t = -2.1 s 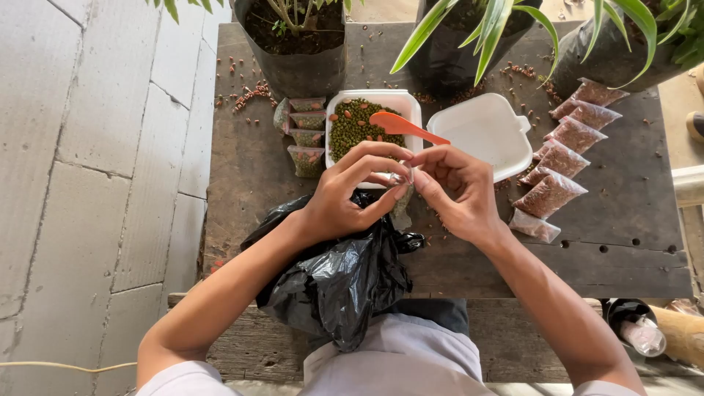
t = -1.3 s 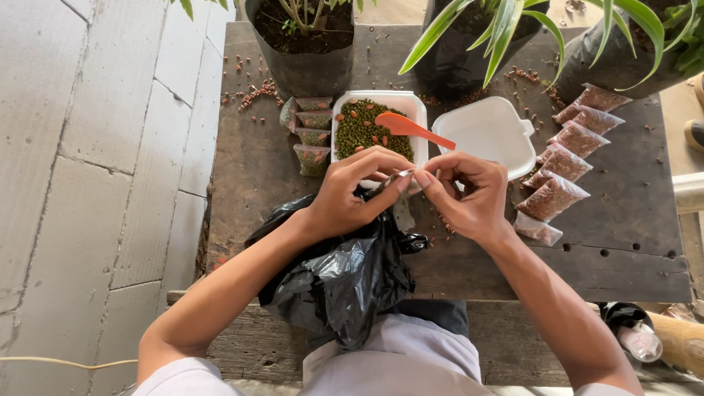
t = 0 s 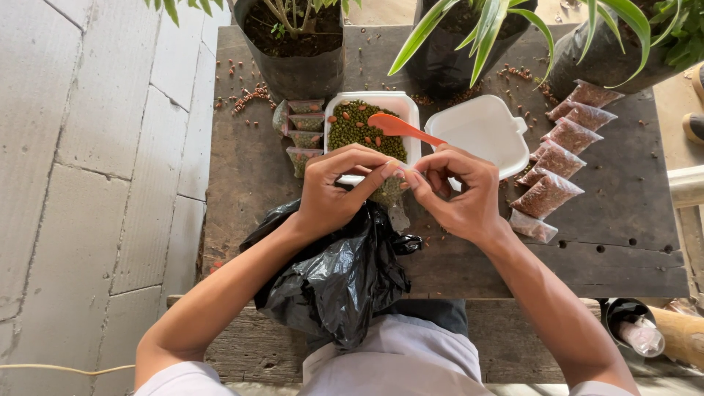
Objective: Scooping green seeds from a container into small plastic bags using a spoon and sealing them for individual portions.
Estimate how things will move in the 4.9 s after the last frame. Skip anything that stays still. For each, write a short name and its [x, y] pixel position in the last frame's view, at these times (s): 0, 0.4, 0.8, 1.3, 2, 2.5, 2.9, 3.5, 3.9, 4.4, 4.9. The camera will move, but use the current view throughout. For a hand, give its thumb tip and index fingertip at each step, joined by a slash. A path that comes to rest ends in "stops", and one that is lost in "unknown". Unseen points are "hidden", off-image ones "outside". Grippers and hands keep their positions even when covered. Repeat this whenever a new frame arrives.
small zip bag filled with green seeds: [389, 188] [392, 189] [390, 195] [392, 195] [389, 196] [393, 195] [402, 181] [405, 183] [397, 188] [381, 204] [386, 207]
left hand: [395, 167]/[394, 166] [396, 167]/[397, 164] [393, 168]/[394, 169] [395, 172]/[397, 172] [396, 174]/[397, 176] [394, 171]/[395, 173] [412, 197]/[410, 177] [408, 198]/[394, 186] [404, 195]/[401, 173] [378, 173]/[379, 202] [385, 186]/[377, 213]
right hand: [408, 173]/[412, 174] [407, 173]/[412, 177] [405, 175]/[410, 178] [405, 178]/[409, 183] [401, 181]/[403, 186] [409, 172]/[411, 181] [418, 167]/[419, 174] [426, 164]/[427, 167] [411, 176]/[413, 183] [391, 195]/[390, 202] [393, 196]/[394, 205]

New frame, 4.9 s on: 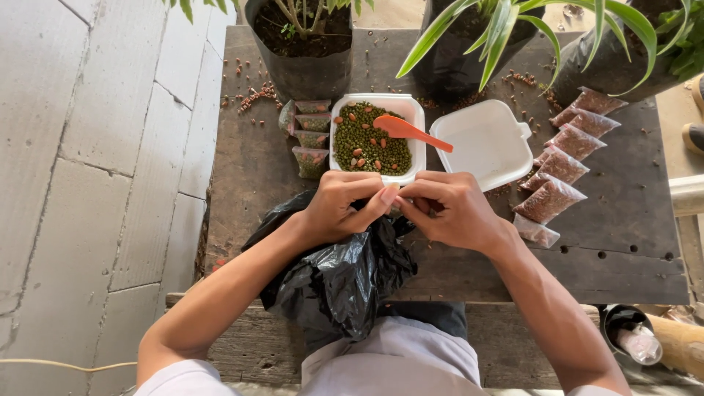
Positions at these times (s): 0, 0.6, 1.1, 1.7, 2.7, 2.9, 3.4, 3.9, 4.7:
small zip bag filled with green seeds: [393, 208] [397, 204] [400, 203] [403, 201] [404, 193] [402, 188] [411, 195] [401, 196] [271, 153]
left hand: [393, 186]/[384, 213] [397, 194]/[376, 218] [411, 228]/[386, 232] [396, 191]/[394, 170] [400, 172]/[408, 177] [399, 171]/[403, 172] [410, 197]/[425, 161] [409, 211]/[432, 170] [290, 170]/[277, 132]
right hand: [399, 197]/[400, 206] [398, 198]/[404, 209] [397, 195]/[399, 204] [409, 187]/[410, 198] [415, 175]/[420, 179] [420, 173]/[424, 181] [447, 175]/[429, 180] [421, 180]/[423, 183] [292, 142]/[295, 141]

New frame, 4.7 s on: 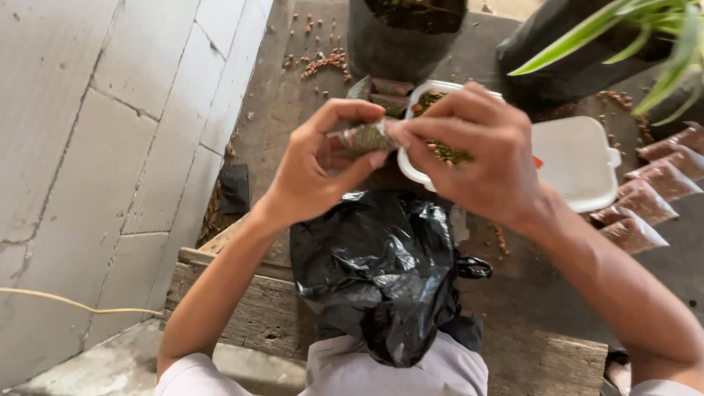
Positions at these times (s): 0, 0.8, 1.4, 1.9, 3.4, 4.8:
small zip bag filled with green seeds: [367, 137] [343, 126] [321, 121] [321, 120] [343, 131] [358, 131]
left hand: [382, 160]/[379, 114] [341, 136]/[338, 112] [322, 136]/[316, 99] [325, 134]/[315, 110] [348, 139]/[343, 133] [403, 346]/[392, 232]
right hand: [395, 129]/[400, 129] [342, 116]/[348, 127] [322, 116]/[326, 118] [337, 123]/[334, 116] [370, 83]/[419, 102] [507, 176]/[508, 163]

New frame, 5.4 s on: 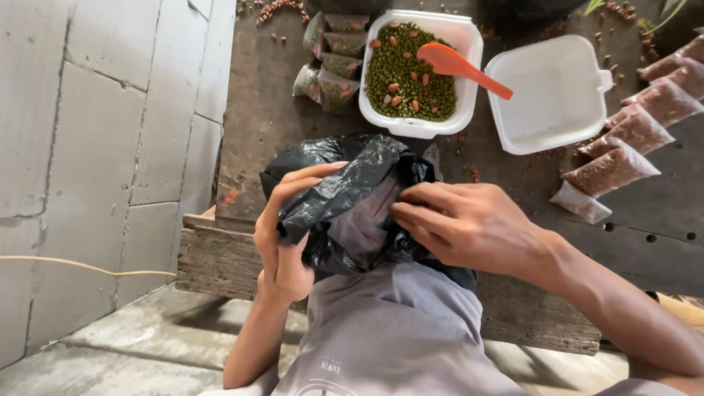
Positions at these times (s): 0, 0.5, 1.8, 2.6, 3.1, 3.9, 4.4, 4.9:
clear zip bag with red stripe: hidden hidden [400, 183] [447, 174] [502, 147] [479, 119] [470, 132] [468, 128]
black plastic bag: [347, 200] [349, 199] [351, 197] [360, 196] [375, 219] stops
left hand: [301, 214]/[323, 188] [291, 235]/[346, 197] [294, 228]/[335, 182] [334, 250]/[373, 181] [511, 114]/[506, 114] [488, 134]/[489, 114] [500, 154]/[501, 112] [492, 144]/[492, 123]
right hand: [402, 225]/[397, 211] [390, 208]/[390, 208] [404, 190]/[384, 182] [454, 164]/[446, 176] [498, 130]/[490, 136] [500, 123]/[501, 127] [499, 135]/[499, 135] [516, 129]/[500, 140]

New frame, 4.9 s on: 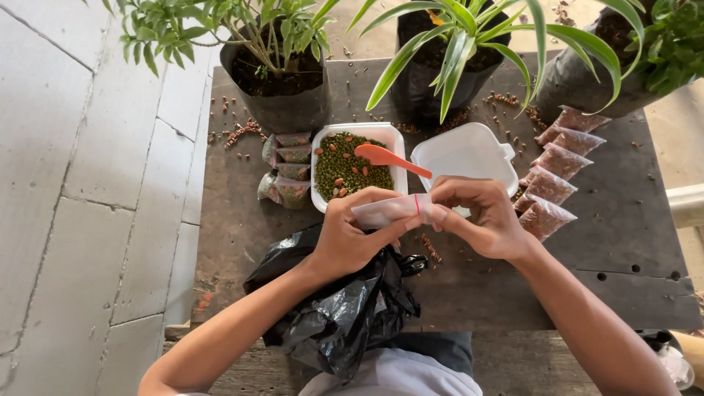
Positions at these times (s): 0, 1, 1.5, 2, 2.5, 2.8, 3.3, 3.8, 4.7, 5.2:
clear zip bag with red stripe: [392, 210] [397, 213] [405, 215] [397, 216] [401, 220] [404, 222] [402, 222] [387, 203] [335, 166] [344, 165]
orange plastic spoon: [388, 158] [388, 158] [388, 158] [388, 158] [388, 158] [388, 158] [388, 158] [388, 158] [396, 131] [398, 137]
left hand: [413, 220]/[408, 204] [411, 215]/[417, 205] [412, 220]/[416, 209] [428, 235]/[411, 182] [426, 232]/[424, 202] [425, 235]/[428, 208] [426, 235]/[423, 209] [406, 219]/[397, 179] [349, 174]/[344, 142] [355, 172]/[350, 143]
right hand: [429, 205]/[422, 215] [426, 212]/[423, 220] [426, 215]/[427, 219] [415, 221]/[417, 220] [412, 230]/[413, 217] [416, 231]/[413, 213] [420, 218]/[419, 215] [444, 179]/[440, 175] [413, 125]/[416, 128] [423, 123]/[421, 134]

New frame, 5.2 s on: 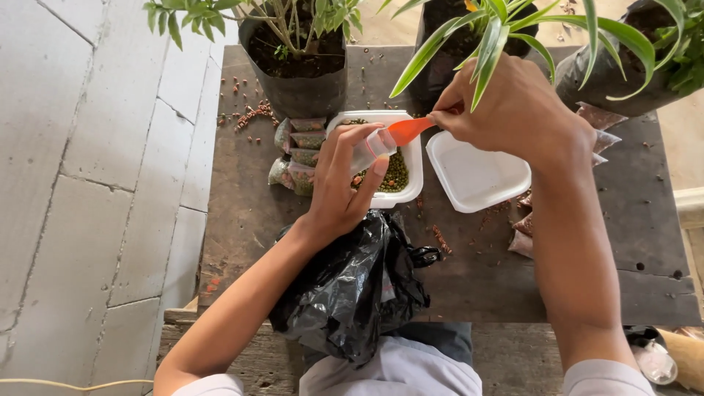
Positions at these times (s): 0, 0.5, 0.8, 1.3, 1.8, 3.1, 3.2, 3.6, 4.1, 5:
clear zip bag with red stripe: [368, 151] [368, 151] [370, 151] [378, 155] [379, 160] [372, 157] [371, 152] [367, 148] [366, 149] [372, 152]
orange plastic spoon: [418, 125] [408, 147] [415, 140] [457, 114] [438, 135] [421, 116] [437, 102] [429, 121] [412, 147] [443, 120]
left hand: [380, 159]/[375, 129] [382, 159]/[376, 128] [387, 158]/[377, 127] [402, 166]/[385, 131] [406, 171]/[390, 135] [384, 161]/[382, 131] [382, 161]/[380, 131] [370, 157]/[373, 130] [369, 155]/[371, 119] [385, 162]/[374, 128]
right hand: [447, 112]/[444, 124] [420, 134]/[444, 147] [432, 128]/[431, 131] [497, 105]/[494, 99] [468, 122]/[485, 127] [434, 95]/[432, 93] [461, 77]/[454, 74] [454, 114]/[440, 109] [427, 127]/[446, 143] [481, 104]/[482, 107]

